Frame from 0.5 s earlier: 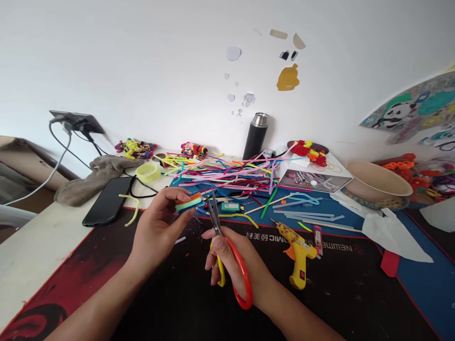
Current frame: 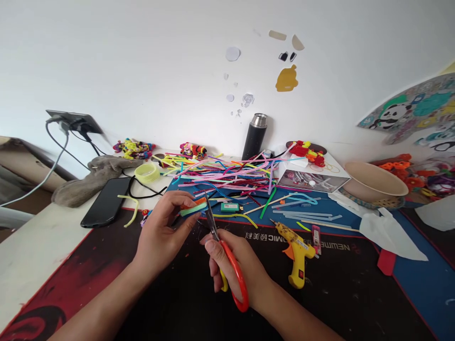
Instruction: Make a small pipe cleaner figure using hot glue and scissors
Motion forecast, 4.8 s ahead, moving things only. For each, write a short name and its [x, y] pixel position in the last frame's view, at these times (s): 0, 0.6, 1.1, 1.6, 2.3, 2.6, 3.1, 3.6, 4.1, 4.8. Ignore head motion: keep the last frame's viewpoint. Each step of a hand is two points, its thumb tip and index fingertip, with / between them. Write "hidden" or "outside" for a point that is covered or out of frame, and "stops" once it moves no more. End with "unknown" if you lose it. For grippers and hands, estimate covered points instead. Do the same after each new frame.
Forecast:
scissors with red and yellow handles: [222, 249] [223, 244] [229, 237] [227, 238] [227, 240] [222, 245] [222, 245] [226, 244] [224, 248] [223, 249]
blue, green and orange pipe cleaner piece: [193, 207] [189, 205] [182, 202] [182, 204] [189, 202] [191, 206] [186, 198] [186, 199] [190, 207] [193, 212]
left hand: [197, 211]/[194, 207] [198, 209]/[190, 200] [183, 203]/[185, 196] [191, 202]/[194, 201] [198, 204]/[201, 194] [200, 208]/[192, 199] [187, 197]/[191, 194] [187, 200]/[187, 193] [196, 210]/[192, 202] [198, 215]/[198, 210]
right hand: [205, 238]/[202, 251] [208, 232]/[205, 247] [220, 221]/[209, 234] [218, 223]/[208, 234] [215, 228]/[208, 239] [214, 236]/[202, 237] [220, 260]/[198, 231] [216, 234]/[203, 234] [206, 241]/[204, 238] [202, 244]/[203, 244]

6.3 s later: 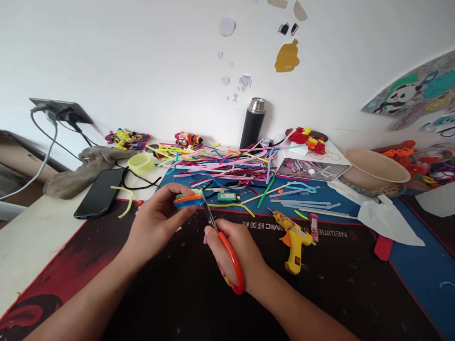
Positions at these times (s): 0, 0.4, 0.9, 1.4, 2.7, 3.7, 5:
blue, green and orange pipe cleaner piece: [188, 200] [183, 192] [183, 190] [189, 197] [190, 200] [189, 203] [179, 192]
left hand: [198, 204]/[193, 195] [191, 197]/[184, 188] [181, 187]/[181, 185] [186, 192]/[186, 192] [189, 192]/[189, 196] [201, 208]/[190, 198] [184, 188]/[178, 190]
right hand: [204, 225]/[212, 245] [210, 216]/[199, 231] [212, 223]/[195, 224] [201, 229]/[198, 228] [197, 231]/[203, 242] [203, 231]/[217, 247] [207, 229]/[194, 227]

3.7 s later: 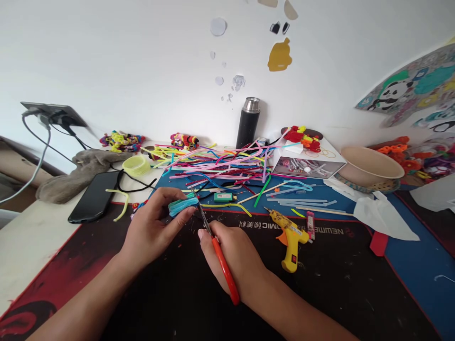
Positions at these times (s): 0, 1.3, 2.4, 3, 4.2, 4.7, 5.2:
blue, green and orange pipe cleaner piece: [183, 205] [172, 194] [178, 198] [182, 199] [180, 202] stops
left hand: [195, 209]/[185, 200] [177, 190]/[172, 192] [184, 194]/[178, 199] [187, 194]/[182, 200] [188, 199]/[182, 201] stops
right hand: [198, 232]/[213, 249] [200, 231]/[190, 229] [189, 234]/[194, 229] [189, 236]/[194, 231] [189, 243]/[192, 237] [189, 242]/[194, 239] [194, 237]/[202, 246]

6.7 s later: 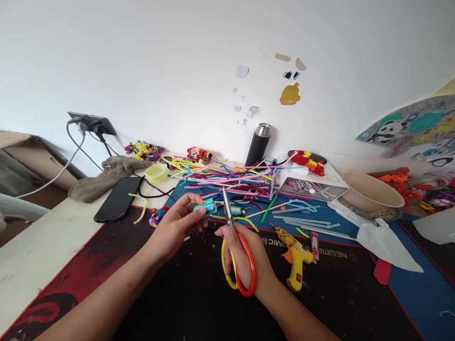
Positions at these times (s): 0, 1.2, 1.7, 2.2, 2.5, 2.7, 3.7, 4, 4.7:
scissors with red and yellow handles: [233, 240] [236, 237] [235, 238] [233, 240] [234, 238] [233, 239] [194, 268] [196, 266] [192, 269]
blue, green and orange pipe cleaner piece: [205, 206] [214, 220] [213, 223] [211, 222] [214, 223] [212, 223] [155, 189] [166, 192] [200, 210]
left hand: [209, 206]/[202, 204] [220, 222]/[223, 216] [226, 227]/[225, 220] [222, 222]/[220, 221] [224, 223]/[223, 222] [222, 225]/[218, 220] [157, 183]/[163, 186] [171, 189]/[176, 190] [205, 206]/[205, 204]
right hand: [224, 224]/[214, 235] [222, 225]/[222, 238] [219, 227]/[219, 237] [220, 228]/[221, 243] [219, 227]/[222, 243] [218, 228]/[220, 243] [178, 277]/[196, 260] [183, 270]/[198, 257] [214, 208]/[211, 214]

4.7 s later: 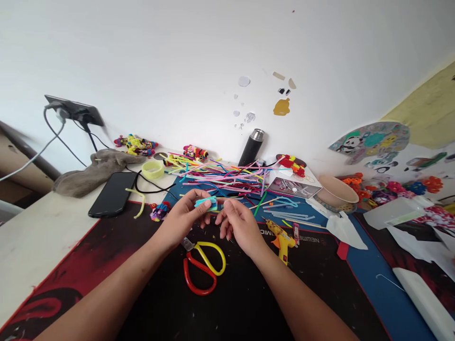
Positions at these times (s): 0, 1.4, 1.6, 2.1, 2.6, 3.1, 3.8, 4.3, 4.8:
blue, green and orange pipe cleaner piece: [207, 204] [223, 219] [221, 218] [214, 205] [213, 207] [213, 208] [215, 207] stops
left hand: [214, 199]/[210, 198] [229, 229]/[227, 213] [228, 225]/[227, 214] [221, 206]/[213, 200] [221, 208]/[213, 201] [218, 210]/[213, 202] [220, 211]/[213, 203] [222, 210]/[222, 206] [218, 204]/[217, 202]
right hand: [221, 201]/[213, 208] [229, 199]/[225, 215] [228, 200]/[225, 216] [229, 200]/[221, 210] [221, 206]/[221, 212] [221, 205]/[219, 219] [226, 203]/[227, 213] stops

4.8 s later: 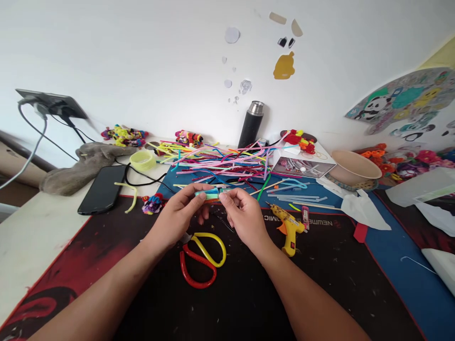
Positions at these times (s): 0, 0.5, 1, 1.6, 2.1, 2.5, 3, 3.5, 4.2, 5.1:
blue, green and orange pipe cleaner piece: [210, 194] [211, 198] [212, 199] [214, 200] [216, 206] [215, 199] [215, 202] [213, 201] [212, 195] [216, 200]
left hand: [210, 192]/[212, 191] [217, 198]/[213, 195] [217, 199]/[214, 195] [215, 196]/[212, 199] [222, 207]/[215, 204] [216, 200]/[209, 197] [221, 203]/[211, 202] [213, 201]/[212, 198] [217, 200]/[206, 196] [218, 208]/[209, 203]
right hand: [219, 192]/[224, 204] [215, 194]/[217, 199] [215, 196]/[218, 197] [216, 195]/[218, 199] [218, 193]/[218, 199] [222, 188]/[218, 196] [217, 192]/[219, 201] [220, 193]/[214, 196] [222, 190]/[212, 193] [210, 199]/[212, 205]

